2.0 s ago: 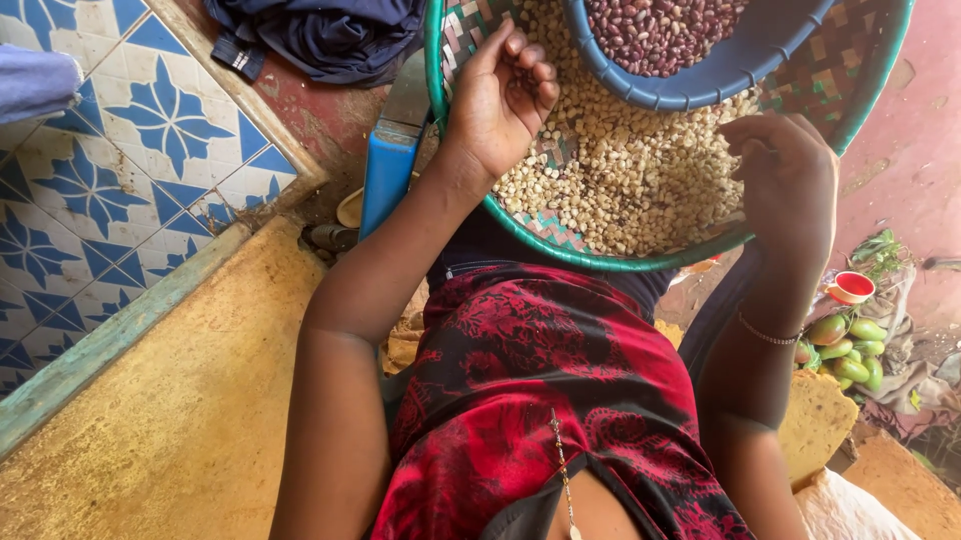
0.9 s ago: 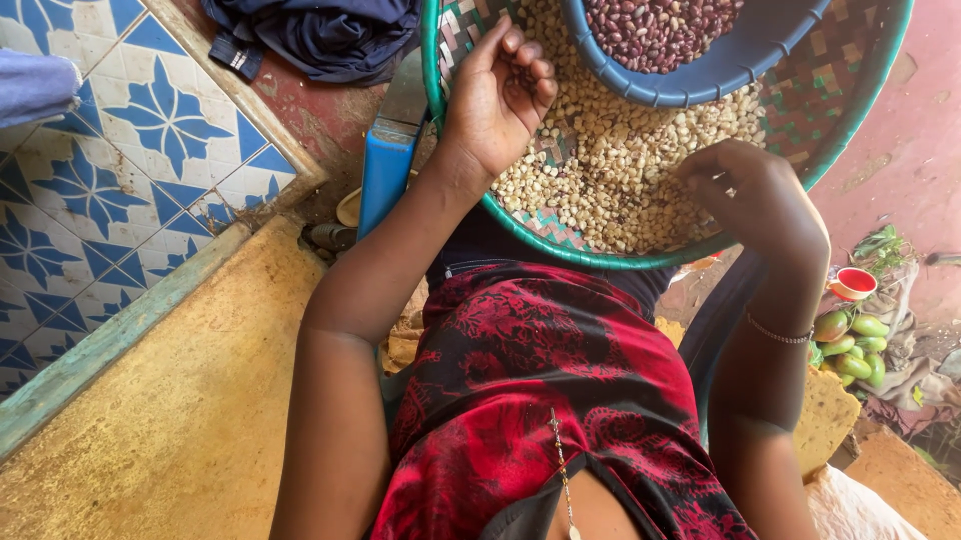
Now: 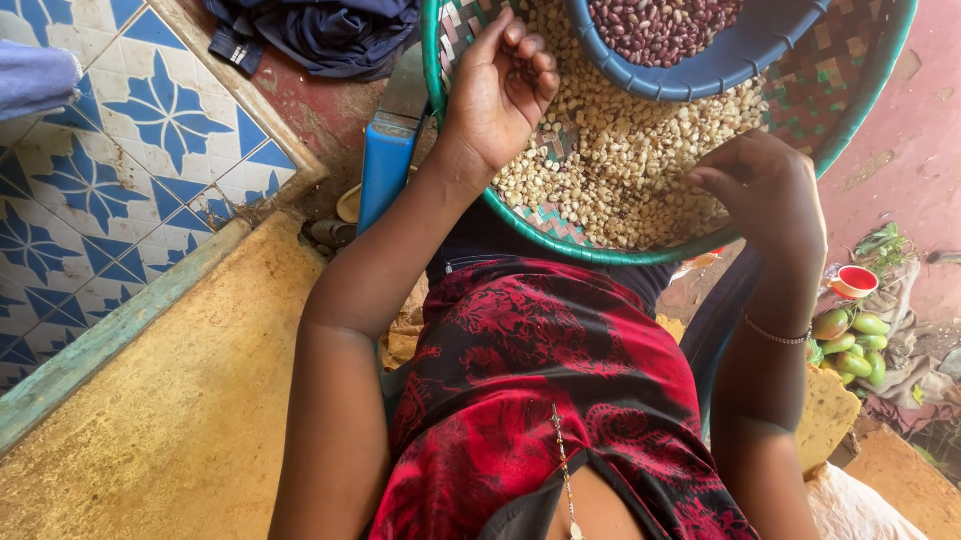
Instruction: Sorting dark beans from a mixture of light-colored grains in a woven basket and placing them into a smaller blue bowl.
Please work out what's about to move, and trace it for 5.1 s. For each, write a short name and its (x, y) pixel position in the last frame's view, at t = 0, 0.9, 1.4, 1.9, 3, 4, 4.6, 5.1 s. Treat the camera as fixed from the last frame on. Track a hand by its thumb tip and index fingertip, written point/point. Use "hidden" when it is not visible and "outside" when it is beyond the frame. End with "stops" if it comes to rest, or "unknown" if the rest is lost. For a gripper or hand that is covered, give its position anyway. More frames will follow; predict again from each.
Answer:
handful of dark beans: (522, 69) (523, 70) (522, 69) (565, 97) (560, 103) (556, 99) stops
left hand: (510, 14)/(510, 41) (510, 13)/(511, 40) (510, 13)/(511, 40) (564, 51)/(582, 67) (561, 59)/(582, 63) (550, 50)/(570, 58) (543, 50)/(558, 58) (544, 49)/(560, 60)
right hand: (684, 177)/(702, 173) (663, 198)/(655, 188) (680, 179)/(679, 176) (709, 156)/(693, 146) (567, 221)/(581, 223) (590, 155)/(580, 143) (697, 172)/(688, 179) (742, 172)/(699, 149)

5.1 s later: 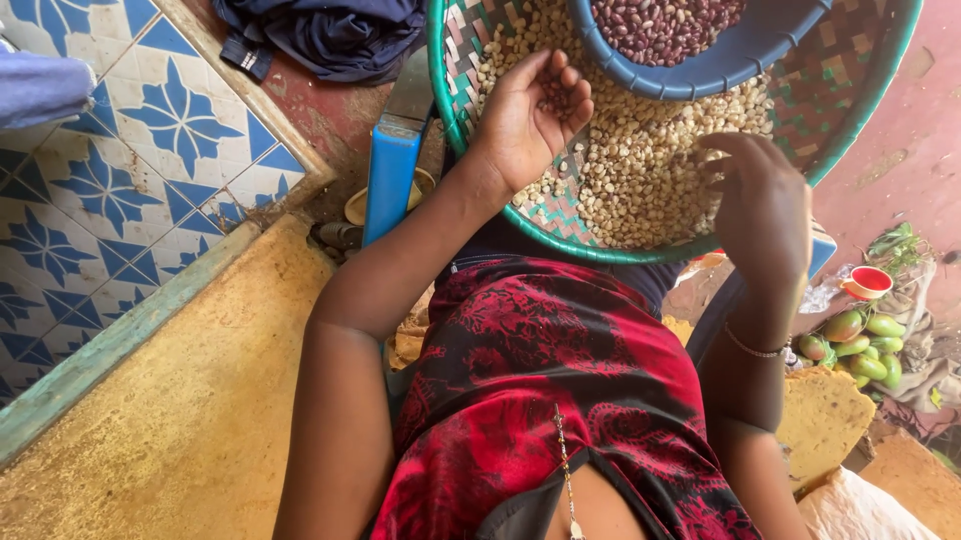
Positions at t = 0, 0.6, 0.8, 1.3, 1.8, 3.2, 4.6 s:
right hand: (744, 169)/(701, 147) (640, 196)/(627, 170) (723, 147)/(706, 132) (683, 122)/(688, 127) (604, 142)/(600, 123) (593, 165)/(595, 150) (607, 163)/(602, 148)

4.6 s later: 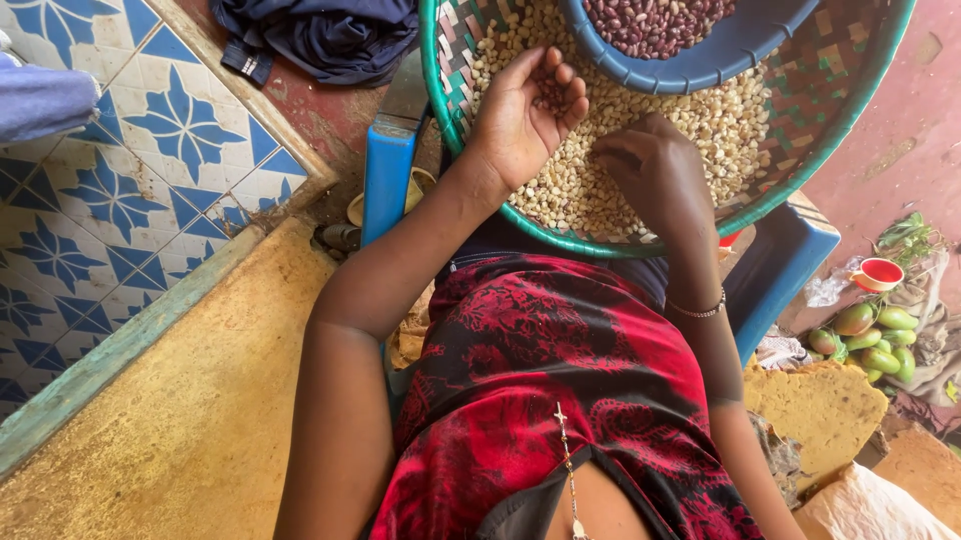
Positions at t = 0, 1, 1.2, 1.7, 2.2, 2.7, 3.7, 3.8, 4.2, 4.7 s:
left hand: (541, 48)/(556, 57) (542, 48)/(557, 58) (540, 47)/(556, 57) (539, 48)/(554, 58) (539, 47)/(554, 57) (539, 47)/(554, 57) (557, 59)/(573, 67) (553, 57)/(569, 64) stops
right hand: (601, 159)/(596, 144) (630, 183)/(621, 167) (597, 181)/(591, 169) (580, 182)/(579, 166) (586, 169)/(583, 161) (568, 182)/(548, 179) (647, 165)/(633, 149) (658, 161)/(643, 150) (605, 191)/(592, 164) (633, 166)/(631, 171)

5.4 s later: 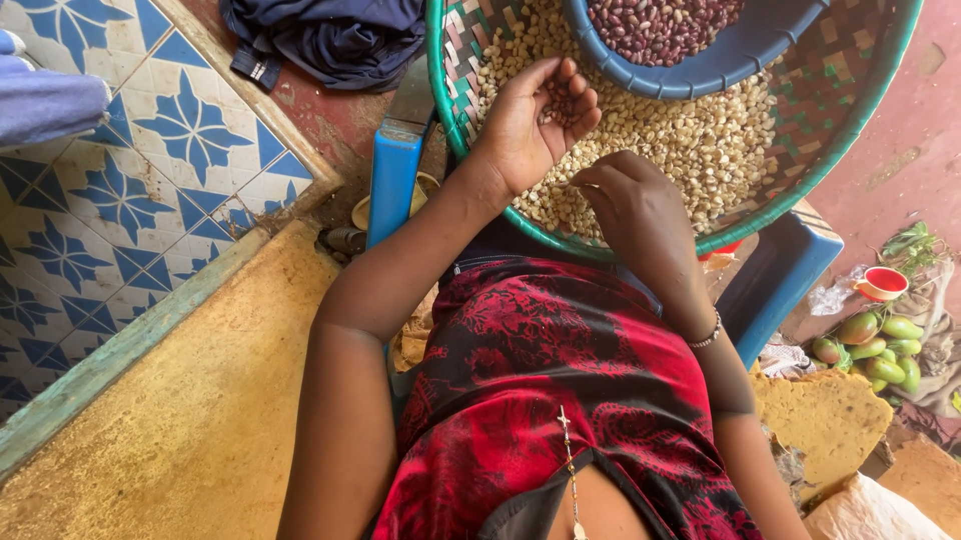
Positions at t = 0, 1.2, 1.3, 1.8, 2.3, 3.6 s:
right hand: (579, 184)/(575, 181) (629, 208)/(619, 195) (624, 206)/(624, 204) (614, 206)/(620, 204) (614, 217)/(612, 214) (613, 213)/(618, 221)

